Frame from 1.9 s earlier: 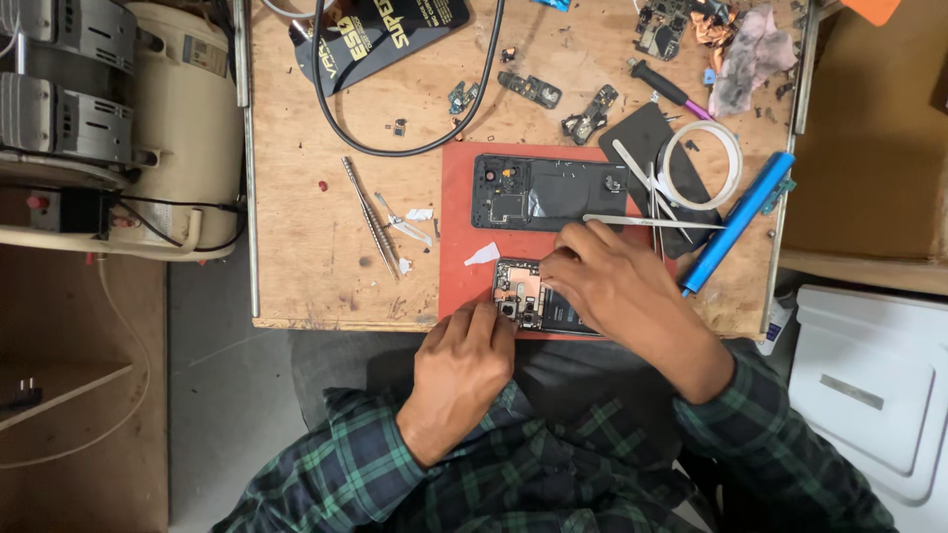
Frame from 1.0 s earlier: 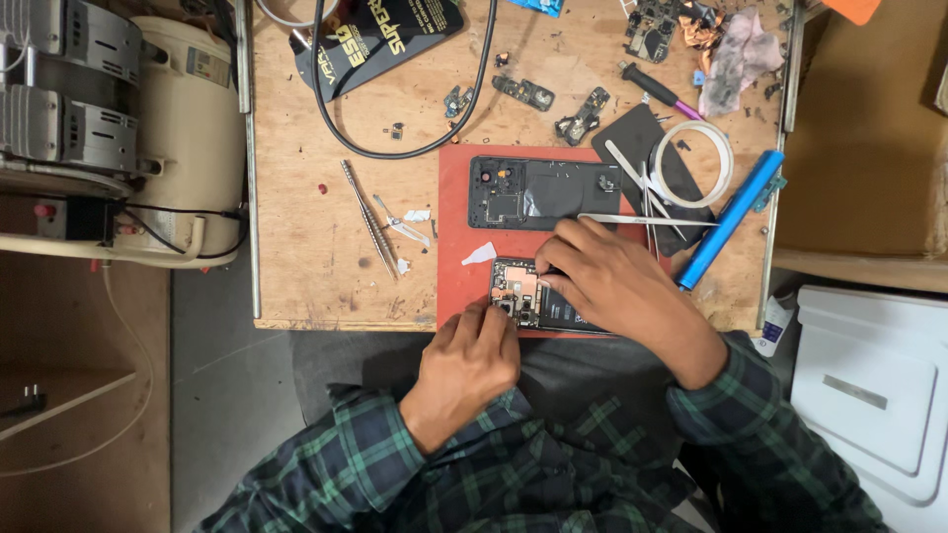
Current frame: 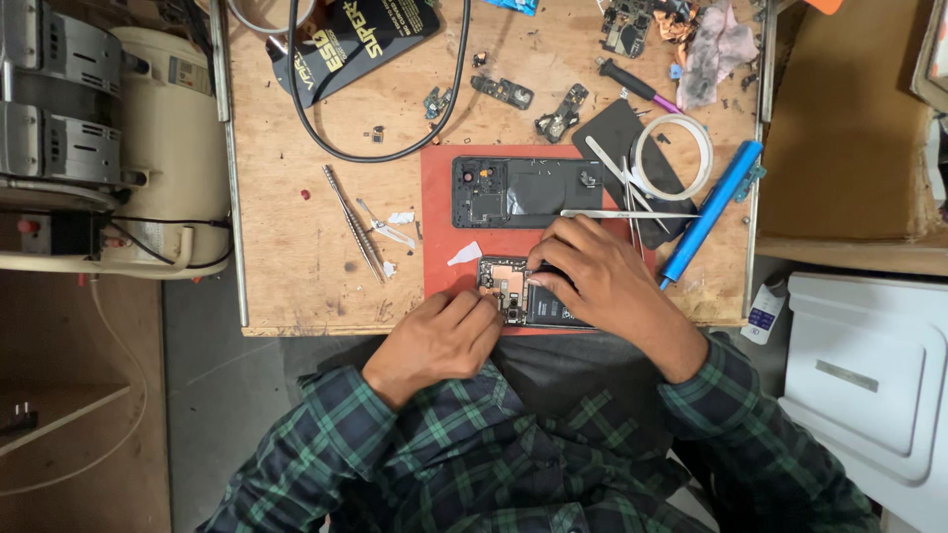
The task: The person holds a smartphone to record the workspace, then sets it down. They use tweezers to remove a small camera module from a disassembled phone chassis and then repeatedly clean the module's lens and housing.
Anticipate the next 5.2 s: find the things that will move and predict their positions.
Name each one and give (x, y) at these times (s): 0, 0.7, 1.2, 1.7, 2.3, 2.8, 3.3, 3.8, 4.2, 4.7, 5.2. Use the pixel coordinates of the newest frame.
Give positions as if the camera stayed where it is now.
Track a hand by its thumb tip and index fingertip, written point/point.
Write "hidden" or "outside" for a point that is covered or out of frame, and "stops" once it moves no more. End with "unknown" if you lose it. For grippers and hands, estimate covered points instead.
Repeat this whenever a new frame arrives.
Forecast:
long silver tweezers: (630, 215) (630, 215) (626, 219) (590, 273) (564, 277) (537, 239) (534, 240) (528, 269) (451, 251) (439, 245) (547, 257)
left hand: (481, 326)/(489, 310) (484, 320)/(489, 302) (482, 332)/(496, 307) (487, 359)/(482, 326) (485, 366)/(482, 324) (481, 355)/(476, 324) (480, 342)/(474, 318) (483, 334)/(475, 309) (481, 334)/(471, 311) stops
right hand: (533, 281)/(540, 263) (535, 283)/(542, 264) (629, 237)/(633, 213) (562, 280)/(568, 270) (527, 290)/(532, 280) (513, 245)/(518, 250) (515, 241)/(521, 244) (497, 283)/(499, 276) (452, 263)/(473, 252) (434, 262)/(455, 249) (531, 269)/(537, 249)

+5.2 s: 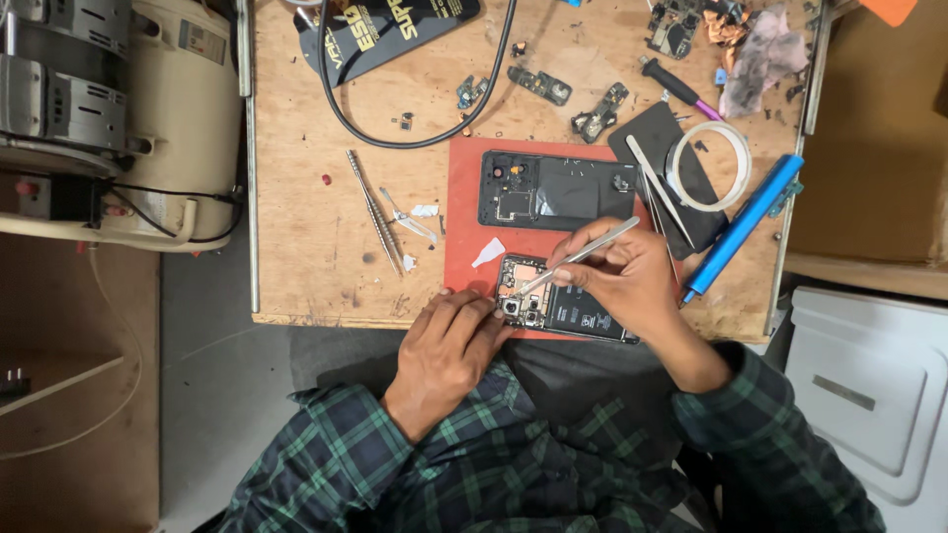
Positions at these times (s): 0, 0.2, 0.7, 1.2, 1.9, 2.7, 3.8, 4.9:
opened phone chassis with battery: (567, 299) (567, 299) (567, 299) (567, 299) (573, 298) (574, 298) (582, 296) (595, 295)
long silver tweezers: (576, 258) (572, 259) (558, 288) (523, 228) (565, 261) (552, 234) (556, 236) hidden
left hand: (508, 331)/(499, 311) (508, 332)/(499, 312) (508, 332)/(497, 313) (508, 333)/(499, 312) (510, 334)/(499, 314) (508, 329)/(499, 307) (509, 327)/(504, 299) (536, 334)/(533, 288)
right hand: (564, 269)/(570, 250) (555, 275)/(563, 256) (540, 293)/(539, 284) (517, 250)/(518, 240) (557, 275)/(547, 265) (546, 242)/(540, 246) (543, 247)/(538, 251) (600, 330)/(627, 276)

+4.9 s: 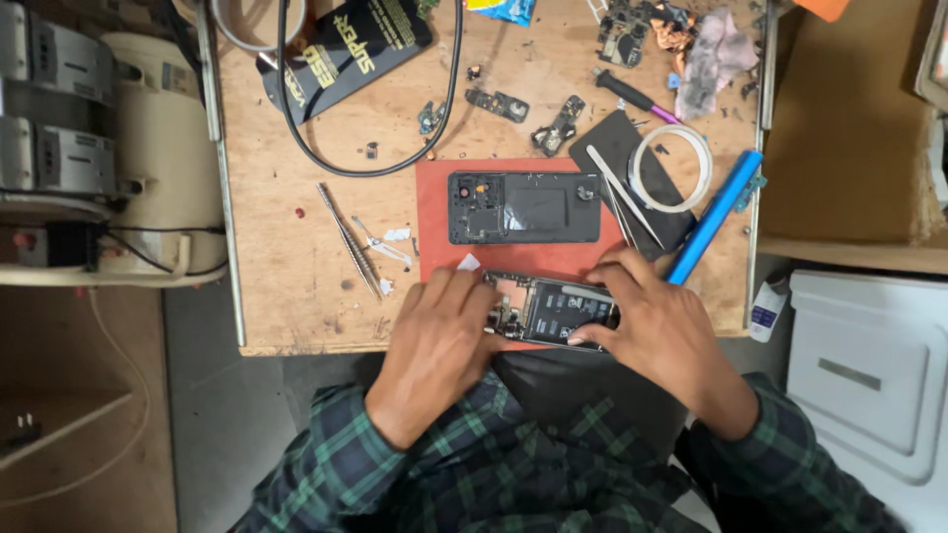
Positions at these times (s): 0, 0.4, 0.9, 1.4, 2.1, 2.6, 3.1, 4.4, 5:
opened phone chassis with battery: (551, 311) (590, 335) (534, 315) (124, 418) (138, 385) (175, 456) (170, 508) outside outside
long silver tweezers: hidden hidden (792, 353) (487, 286) (414, 248) (505, 260) (502, 399) (455, 480) (477, 492)
small square camera module: hidden hidden (590, 380) (304, 353) (297, 350) (308, 380) (311, 400) (318, 406) (337, 410)
left hand: (509, 349)/(501, 304) (594, 364)/(594, 326) (545, 332)/(578, 253) (108, 452)/(112, 328) (112, 420)/(135, 297) (151, 509)/(148, 380) outside/(139, 430) outside/(189, 454) outside/(212, 453)
right hand: (575, 338)/(597, 282) (620, 346)/(616, 310) (942, 345)/(792, 349) (501, 290)/(482, 270) (410, 259)/(403, 241) (505, 238)/(466, 248) (443, 398)/(451, 381) (404, 447)/(398, 435) (421, 437)/(417, 434)

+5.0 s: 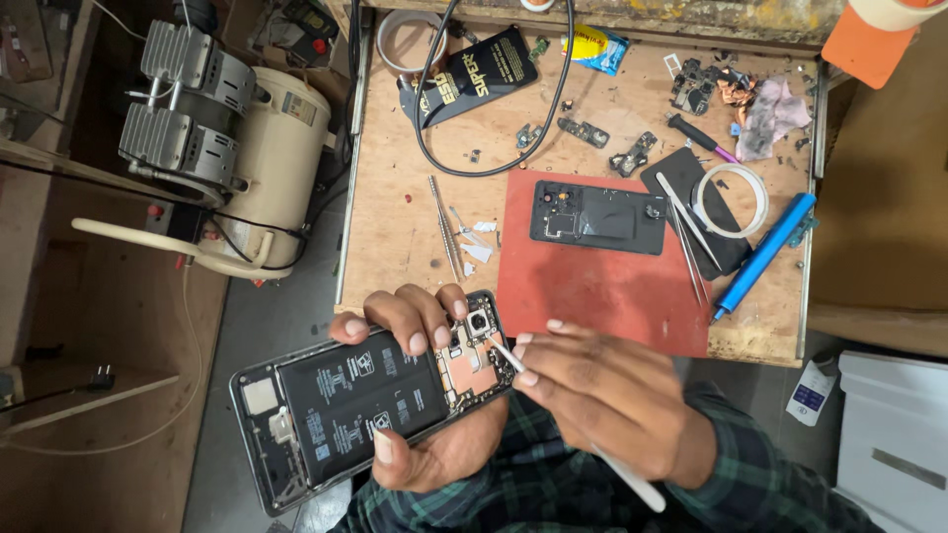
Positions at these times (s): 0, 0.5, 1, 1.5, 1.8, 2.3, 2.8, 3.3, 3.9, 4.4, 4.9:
opened phone chassis with battery: (373, 400) (371, 388) (373, 411) (386, 431) (383, 425) (378, 422) (371, 416) (368, 410) (378, 385) (394, 348) (412, 345)
long silver tweezers: (578, 429) (618, 409) (627, 389) (620, 387) (585, 423) (580, 423) (615, 409) (635, 400) (594, 451) (613, 423) (621, 407)
small square camera module: (478, 321) (481, 329) (491, 340) (490, 342) (481, 336) (480, 337) (481, 344) (492, 350) (483, 339) (498, 336) (509, 334)
left hand: (387, 441)/(372, 342) (366, 432)/(367, 341) (378, 460)/(366, 363) (418, 495)/(370, 389) (418, 484)/(378, 388) (405, 473)/(366, 379) (376, 469)/(352, 373) (365, 464)/(363, 368) (351, 429)/(368, 345) (357, 379)/(389, 301) (373, 364)/(401, 287)
right hand: (526, 379)/(529, 369) (550, 380)/(563, 363) (558, 372)/(569, 356) (551, 376)/(559, 363) (517, 382)/(526, 379) (517, 383)/(529, 380) (551, 380)/(559, 363) (551, 379)/(553, 362) (530, 401)/(537, 387) (539, 385)/(553, 373) (548, 382)/(557, 373)

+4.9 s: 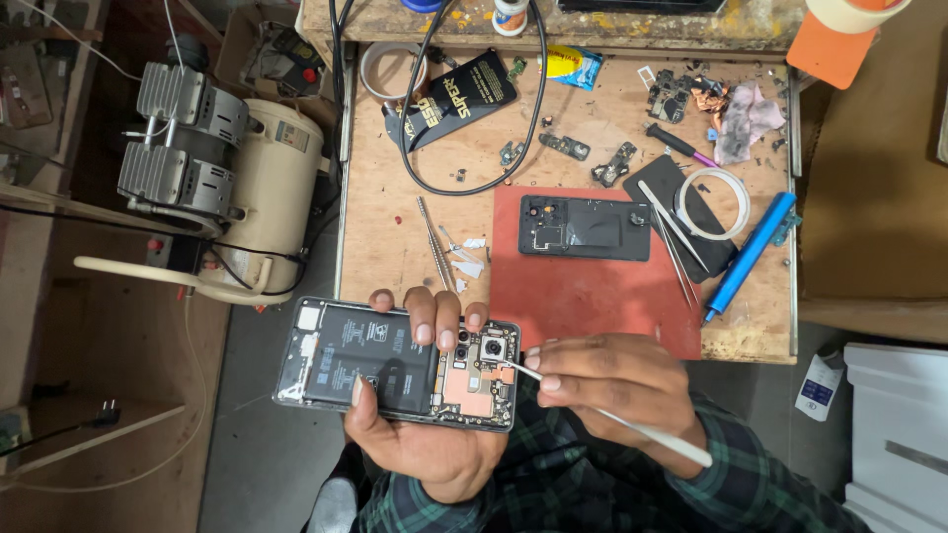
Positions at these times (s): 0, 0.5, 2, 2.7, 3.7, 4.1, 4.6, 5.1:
opened phone chassis with battery: (397, 364) (421, 356) (454, 371) (566, 319) (606, 299) stops
long silver tweezers: (609, 415) (610, 435) (627, 353) (740, 387) (755, 386) (755, 402) outside outside
small square camera module: (493, 348) (510, 350) (548, 352) (676, 360) (698, 359) (685, 362) outside outside
left hand: (359, 386)/(384, 308) (374, 362)/(414, 298) (447, 403)/(458, 315) (571, 335)/(575, 331) (611, 349)/(631, 261) (669, 382)/(671, 336) outside outside
right hand: (536, 394)/(543, 384) (546, 411)/(557, 392) (555, 337)/(565, 322) (694, 354)/(706, 347) (711, 353)/(725, 346) (705, 362)/(723, 353) (700, 505)/(746, 517) (709, 526)/(743, 503)

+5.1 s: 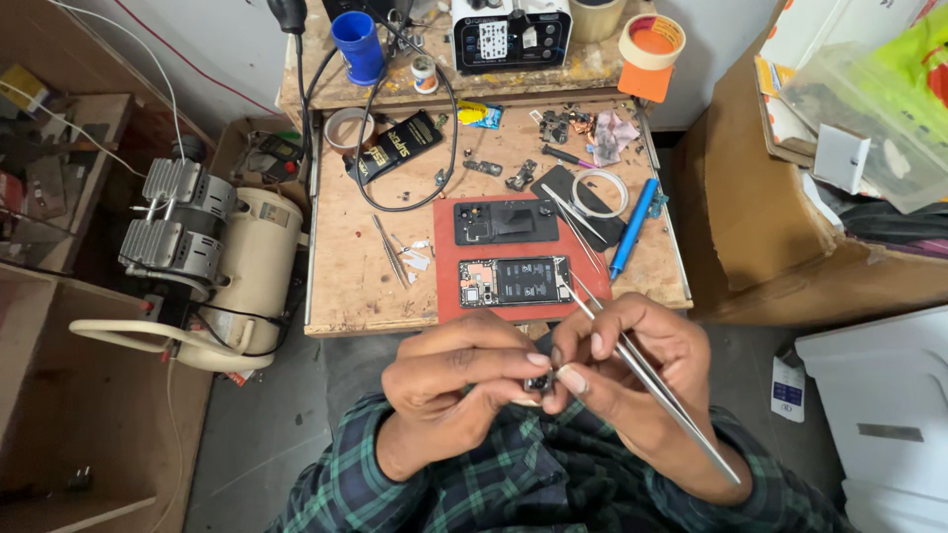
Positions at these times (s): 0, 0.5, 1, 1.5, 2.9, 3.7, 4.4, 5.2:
long silver tweezers: (653, 382) (644, 363) (708, 372) (666, 397) (658, 387) (648, 389) (653, 394) (607, 352)
small square camera module: (538, 382) (540, 373) (507, 345) (526, 358) (525, 355) (520, 354) (515, 366) (511, 368)
left hand: (525, 377)/(540, 358) (527, 378)/(546, 348) (492, 349)/(523, 328) (504, 356)/(550, 345) (513, 351)/(547, 345) (500, 346)/(541, 352) (501, 369)/(534, 353) (500, 375)/(529, 352)
right hand: (573, 372)/(594, 348) (569, 360)/(595, 346) (709, 378)/(617, 312) (581, 405)/(600, 375) (577, 396)/(589, 364) (585, 402)/(588, 369) (579, 412)/(584, 371) (582, 381)/(565, 370)

